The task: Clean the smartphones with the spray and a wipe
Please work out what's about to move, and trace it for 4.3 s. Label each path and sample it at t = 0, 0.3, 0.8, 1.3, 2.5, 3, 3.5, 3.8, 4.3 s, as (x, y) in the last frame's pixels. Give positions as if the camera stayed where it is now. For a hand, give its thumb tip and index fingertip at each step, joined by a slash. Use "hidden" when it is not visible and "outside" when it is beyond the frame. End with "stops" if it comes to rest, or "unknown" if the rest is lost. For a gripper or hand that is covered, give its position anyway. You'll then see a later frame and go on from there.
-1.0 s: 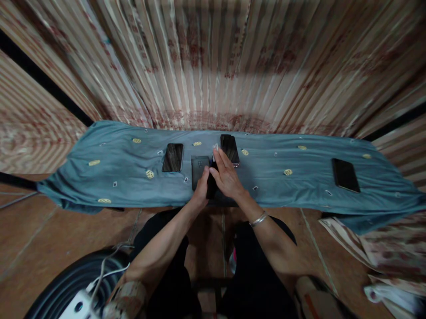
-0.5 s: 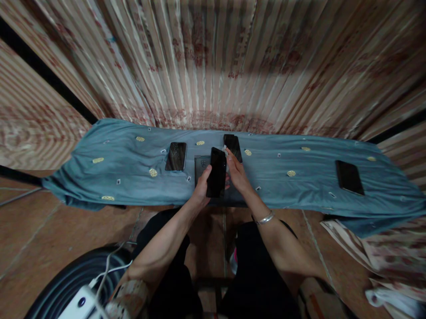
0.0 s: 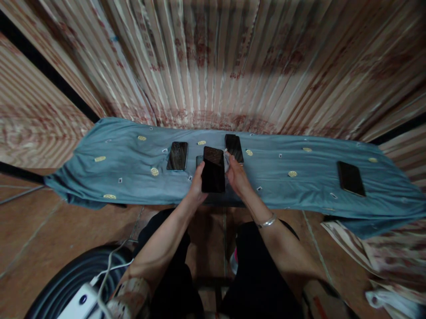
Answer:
black smartphone: (213, 169) (205, 164) (196, 162) (198, 166) (210, 171) (212, 176) (208, 172) (203, 169) (197, 166)
crumpled white wipe: (226, 159) (217, 170) (212, 182) (210, 181) (206, 166) (209, 161) (212, 162) (209, 165) (203, 171)
left hand: (205, 162)/(214, 159) (194, 156)/(204, 152) (185, 156)/(202, 152) (187, 158)/(203, 155) (200, 163)/(211, 158) (206, 162)/(214, 158) (202, 160)/(211, 156) (197, 160)/(207, 156) (187, 158)/(204, 158)
right hand: (229, 155)/(219, 149) (220, 163)/(209, 157) (212, 185)/(203, 168) (214, 182)/(205, 173) (209, 174)/(201, 159) (213, 166)/(205, 153) (216, 167)/(209, 153) (213, 172)/(204, 158) (209, 180)/(198, 167)

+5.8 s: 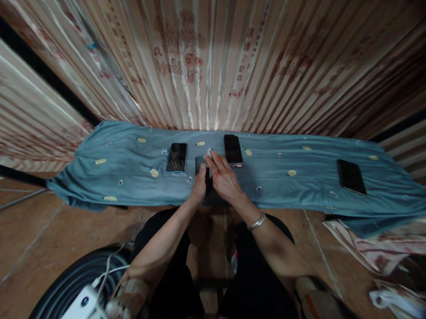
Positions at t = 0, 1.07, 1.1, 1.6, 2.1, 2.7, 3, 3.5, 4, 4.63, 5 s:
black smartphone: (209, 176) (213, 175) (213, 175) (210, 172) (206, 169) (199, 167) (193, 166) (197, 165) (199, 168) (206, 167) (203, 165)
crumpled white wipe: (210, 155) (218, 160) (218, 160) (220, 168) (215, 170) (211, 173) (210, 181) (210, 185) (209, 183) (208, 176) (204, 172)
left hand: (203, 164)/(209, 159) (212, 166)/(216, 163) (212, 165)/(216, 163) (207, 161)/(212, 163) (201, 158)/(211, 160) (188, 155)/(202, 156) (181, 156)/(196, 156) (188, 154)/(198, 156) (198, 156)/(193, 157) (208, 162)/(205, 161) (199, 156)/(205, 161)
right hand: (213, 169)/(202, 157) (219, 162)/(213, 149) (219, 162)/(213, 150) (218, 160)/(216, 162) (214, 163)/(215, 169) (210, 171)/(208, 174) (207, 179)/(207, 183) (213, 181)/(207, 176) (210, 180)/(203, 174) (209, 170)/(202, 164) (209, 175)/(197, 165)

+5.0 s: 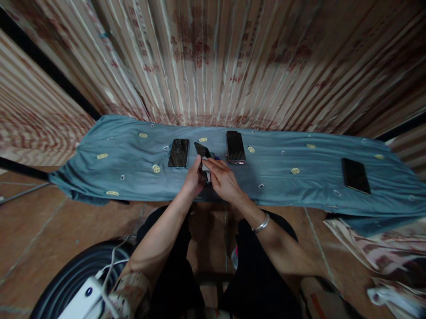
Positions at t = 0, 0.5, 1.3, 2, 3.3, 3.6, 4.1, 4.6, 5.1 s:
black smartphone: (205, 161) (210, 169) (206, 165) (199, 161) (213, 171) (210, 167) (213, 169) stops
crumpled white wipe: (206, 168) (210, 157) (212, 159) (196, 176) (213, 160) (206, 164) (216, 154) (223, 154) (225, 158)
left hand: (201, 152)/(207, 157) (206, 159)/(214, 155) (201, 154)/(207, 157) (189, 153)/(198, 154) (205, 158)/(217, 153) (198, 157)/(215, 153) unknown
right hand: (211, 172)/(199, 161) (215, 167)/(206, 152) (216, 168)/(208, 154) (205, 187)/(191, 174) (219, 169)/(207, 157) (211, 176)/(200, 166) (220, 168)/(210, 154) (227, 166)/(220, 148) (224, 162)/(222, 147)

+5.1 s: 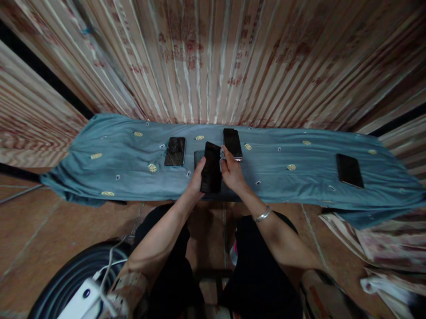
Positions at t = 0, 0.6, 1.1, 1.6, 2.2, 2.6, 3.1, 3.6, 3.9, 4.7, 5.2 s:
black smartphone: (212, 167) (202, 162) (193, 159) (198, 160) (206, 165) (210, 170) (211, 169) (212, 168) (213, 168) (198, 157) (195, 157)
crumpled white wipe: (222, 156) (213, 165) (206, 179) (197, 178) (201, 164) (207, 159) (214, 150) (221, 153) (225, 156) (212, 170) (208, 175)
left hand: (206, 157)/(216, 155) (194, 151)/(206, 149) (182, 147)/(198, 147) (186, 152)/(204, 149) (194, 156)/(210, 153) (200, 157)/(216, 153) unknown
right hand: (221, 160)/(219, 145) (213, 169)/(208, 154) (208, 180)/(199, 166) (203, 182)/(191, 174) (207, 174)/(197, 160) (213, 169)/(201, 156) (220, 163)/(209, 149) (223, 158)/(217, 146) (223, 155)/(219, 147) (212, 169)/(205, 159) (211, 176)/(203, 165)

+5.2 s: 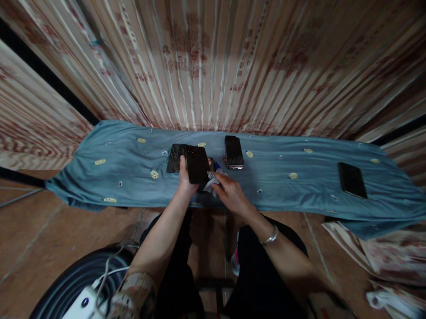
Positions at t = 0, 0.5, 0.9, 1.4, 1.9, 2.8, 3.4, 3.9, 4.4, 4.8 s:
black smartphone: (197, 165) (201, 164) (203, 163) (214, 173) (223, 180) (215, 171) (219, 173) (219, 170) (217, 167) (221, 168)
crumpled white wipe: (210, 183) (205, 182) (205, 184) (213, 167) (225, 157) (231, 165) (234, 163) (228, 164) (224, 165) (229, 166)
left hand: (182, 153)/(202, 153) (184, 156)/(208, 156) (189, 155)/(211, 159) (204, 159)/(214, 162) (223, 167)/(228, 175) (207, 159)/(218, 163) (210, 162)/(213, 166) (230, 182)/(218, 165) (224, 178)/(216, 165) (224, 175)/(220, 168)
right hand: (213, 184)/(205, 173) (208, 184)/(202, 176) (205, 184)/(199, 172) (210, 171)/(210, 159) (224, 158)/(225, 148) (227, 155)/(228, 162) (228, 155)/(232, 163) (228, 158)/(227, 158) (224, 164)/(217, 154) (230, 162)/(226, 151)

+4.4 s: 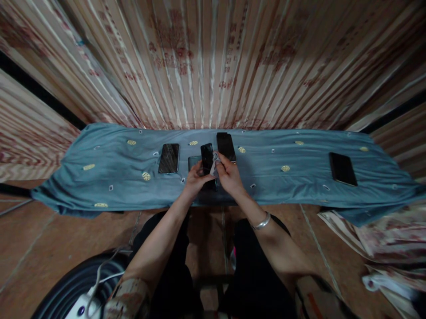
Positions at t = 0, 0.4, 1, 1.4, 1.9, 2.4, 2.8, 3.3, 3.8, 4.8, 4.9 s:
black smartphone: (208, 165) (212, 166) (216, 175) (216, 171) (214, 168) (212, 168) (217, 173) (213, 170) (205, 162) (198, 160) (198, 160)
crumpled white wipe: (215, 162) (220, 163) (215, 155) (221, 155) (223, 159) (218, 161) (220, 159) (212, 166) (210, 174) (210, 179) (210, 179)
left hand: (216, 176)/(208, 163) (215, 172)/(212, 165) (217, 171)/(218, 175) (217, 172)/(220, 176) (212, 170)/(216, 172) (209, 167)/(212, 170) (218, 171)/(218, 174) (211, 166)/(214, 169) (204, 159)/(208, 166) (193, 156)/(202, 161) (192, 156)/(202, 159)
right hand: (215, 162)/(208, 152) (220, 159)/(216, 149) (220, 163)/(211, 148) (221, 159)/(216, 147) (220, 161)/(215, 155) (217, 164)/(211, 157) (220, 159)/(215, 149) (217, 168)/(205, 156) (214, 174)/(199, 165) (215, 179)/(201, 182) (216, 179)/(202, 183)

